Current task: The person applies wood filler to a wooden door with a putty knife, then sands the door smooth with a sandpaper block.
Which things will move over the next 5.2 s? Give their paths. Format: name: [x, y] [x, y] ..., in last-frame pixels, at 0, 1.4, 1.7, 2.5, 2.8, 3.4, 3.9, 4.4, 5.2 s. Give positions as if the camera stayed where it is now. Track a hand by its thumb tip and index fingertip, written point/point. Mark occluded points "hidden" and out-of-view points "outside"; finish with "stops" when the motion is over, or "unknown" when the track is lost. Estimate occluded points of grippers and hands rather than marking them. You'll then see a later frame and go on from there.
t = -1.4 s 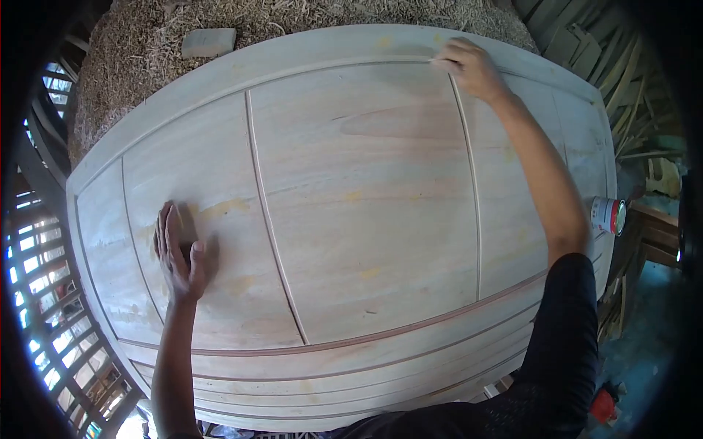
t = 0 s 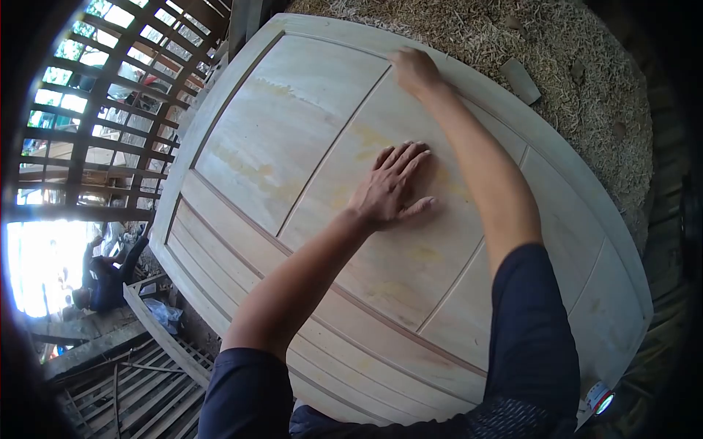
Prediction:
small folded piece of sandpaper: [390, 59] [621, 258] [615, 245] [587, 199] [582, 195] [501, 110] hidden hidden [614, 237]
left hand: [434, 201]/[427, 150] [442, 198]/[440, 154] [444, 199]/[440, 155] [438, 198]/[438, 154] [440, 198]/[439, 155] [437, 199]/[434, 154] [438, 198]/[430, 149] [439, 200]/[440, 154] [441, 204]/[442, 156]
right hand: [401, 62]/[399, 63] [616, 265]/[617, 251] [615, 261]/[615, 246] [588, 199]/[590, 199] [587, 199]/[587, 199] [513, 130]/[512, 127] [485, 108]/[477, 99] [584, 200]/[581, 186] [614, 249]/[613, 240]

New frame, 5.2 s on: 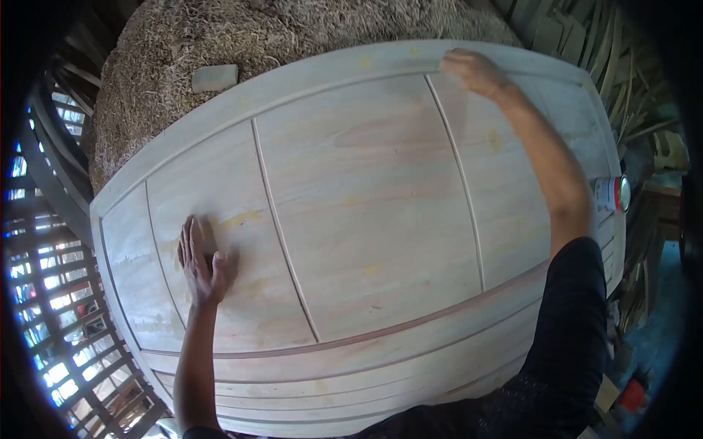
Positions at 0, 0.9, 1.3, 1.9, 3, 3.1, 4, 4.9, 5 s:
small folded piece of sandpaper: [443, 64] [443, 66] hidden hidden hidden hidden [101, 216] [158, 163] [185, 146]
left hand: [221, 251]/[195, 220] [221, 248]/[196, 219] [218, 253]/[194, 222] [217, 259]/[190, 229] [118, 313]/[105, 303] stops
right hand: [455, 73]/[444, 68] [469, 70]/[458, 65] [448, 72]/[432, 68] [329, 87]/[320, 85] [111, 211]/[111, 209] [114, 207]/[114, 206] [102, 212]/[101, 211] [161, 163]/[160, 160] [187, 147]/[184, 145]

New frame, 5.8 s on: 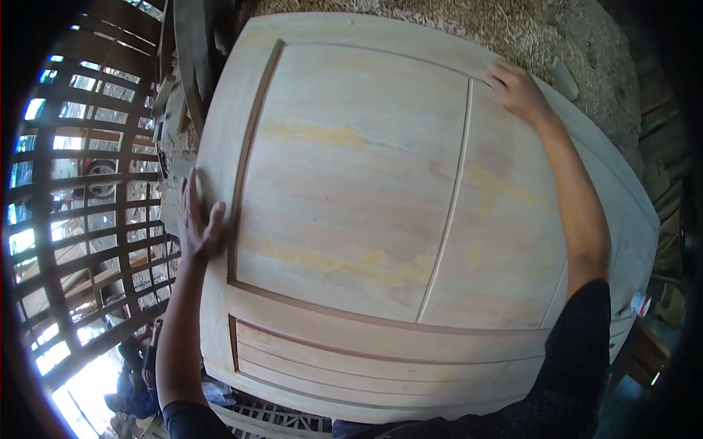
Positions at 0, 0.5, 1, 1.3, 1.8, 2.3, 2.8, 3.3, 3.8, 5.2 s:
small folded piece of sandpaper: [488, 79] [474, 75] [523, 97] [526, 98] [529, 100] [532, 101] [597, 155] [581, 141] hidden hidden
left hand: [219, 205]/[192, 173] [225, 203]/[195, 170] [224, 201]/[192, 170] [224, 204]/[193, 170] [217, 202]/[193, 172] [220, 202]/[199, 171] [235, 199]/[215, 165] [218, 203]/[190, 171] [222, 203]/[188, 172] [217, 210]/[183, 176]
right hand: [480, 74]/[475, 66] [483, 74]/[484, 69] [513, 88]/[511, 80] [413, 53]/[397, 47] [475, 76]/[464, 65] [546, 117]/[541, 111] [602, 161]/[599, 154] [580, 141]/[573, 128] [518, 100]/[509, 86] [274, 75]/[269, 76]

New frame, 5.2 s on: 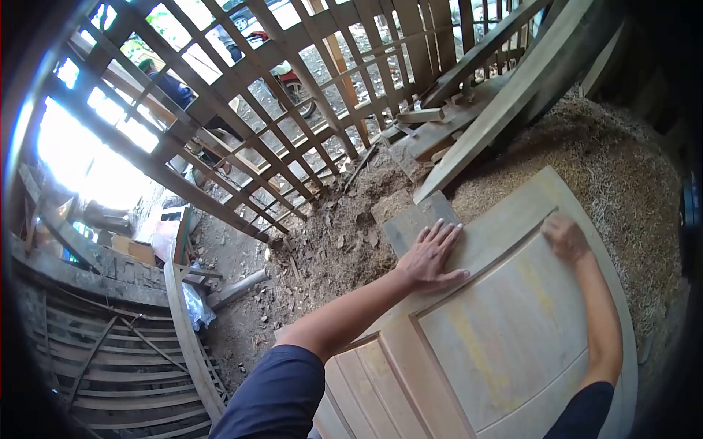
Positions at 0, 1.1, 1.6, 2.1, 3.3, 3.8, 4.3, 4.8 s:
small folded piece of sandpaper: hidden hidden [547, 223] [549, 228] [567, 223] [600, 287] [617, 345] [621, 381]
right hand: [549, 233]/[547, 231] [552, 235]/[543, 227] [549, 229]/[549, 230] [560, 229]/[555, 225] [569, 225]/[569, 221] [608, 328]/[610, 318] [615, 352]/[617, 344] [619, 389]/[621, 382]

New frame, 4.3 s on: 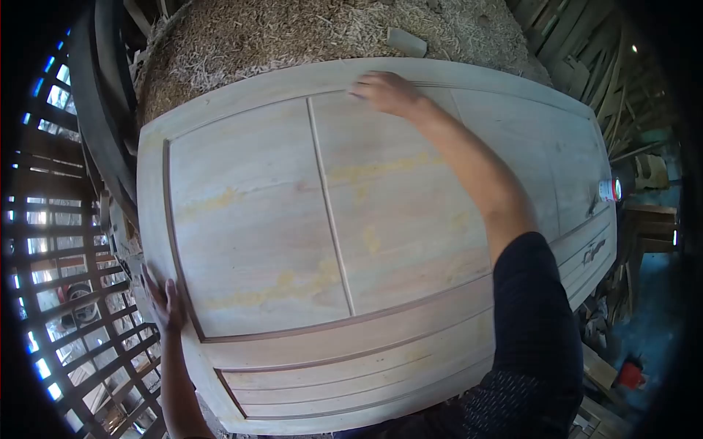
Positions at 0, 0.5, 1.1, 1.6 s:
small folded piece of sandpaper: [353, 91] [421, 89] hidden hidden
right hand: [361, 95]/[352, 91] [432, 94]/[423, 89] [354, 95]/[344, 91] [492, 99]/[484, 90]

